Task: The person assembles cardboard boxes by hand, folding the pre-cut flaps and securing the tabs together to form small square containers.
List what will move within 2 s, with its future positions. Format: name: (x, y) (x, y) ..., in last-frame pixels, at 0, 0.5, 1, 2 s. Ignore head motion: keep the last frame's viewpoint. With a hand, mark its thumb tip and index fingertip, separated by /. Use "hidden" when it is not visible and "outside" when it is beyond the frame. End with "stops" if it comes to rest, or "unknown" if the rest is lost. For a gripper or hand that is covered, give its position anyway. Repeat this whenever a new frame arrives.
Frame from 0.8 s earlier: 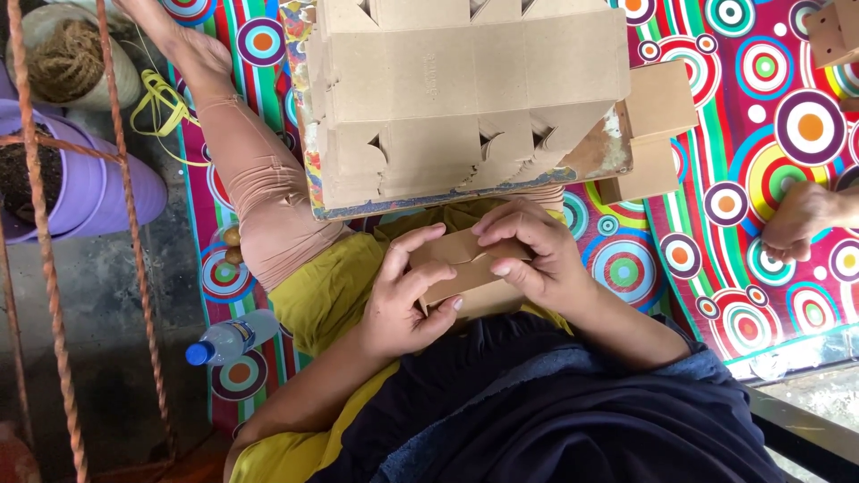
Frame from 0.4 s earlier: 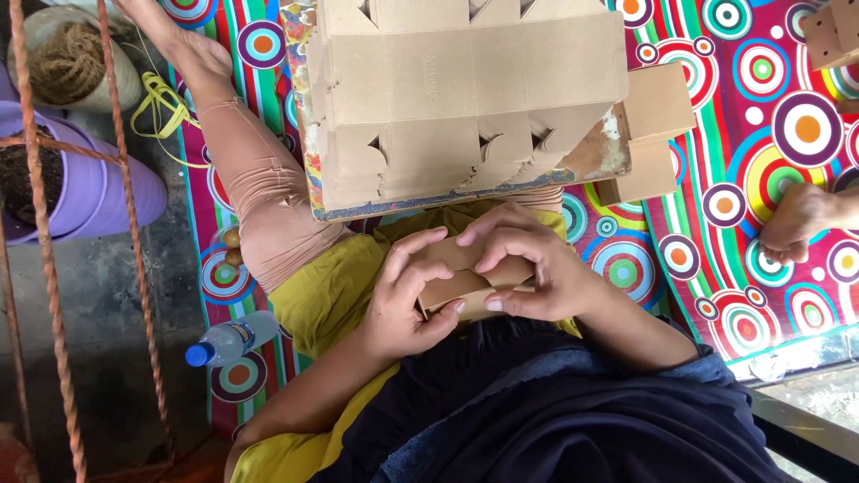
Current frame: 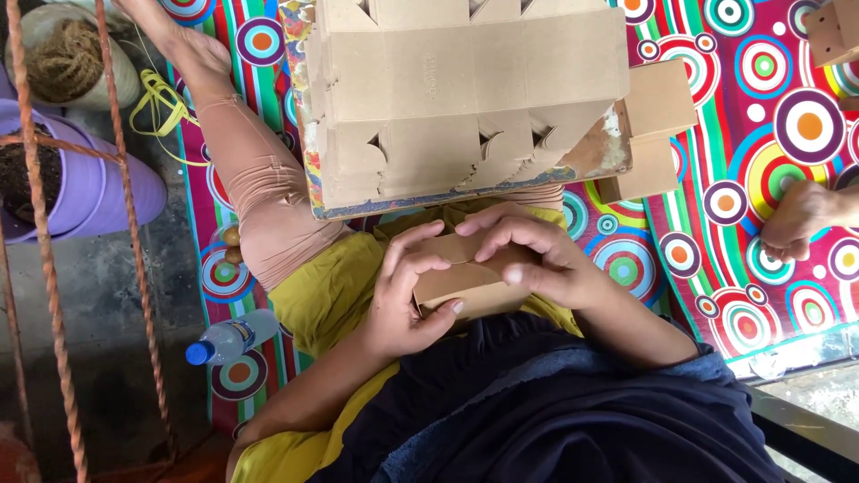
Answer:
right hand: (509, 277)/(478, 261) (483, 302)/(481, 276) (505, 279)/(487, 255) (490, 253)/(498, 263)

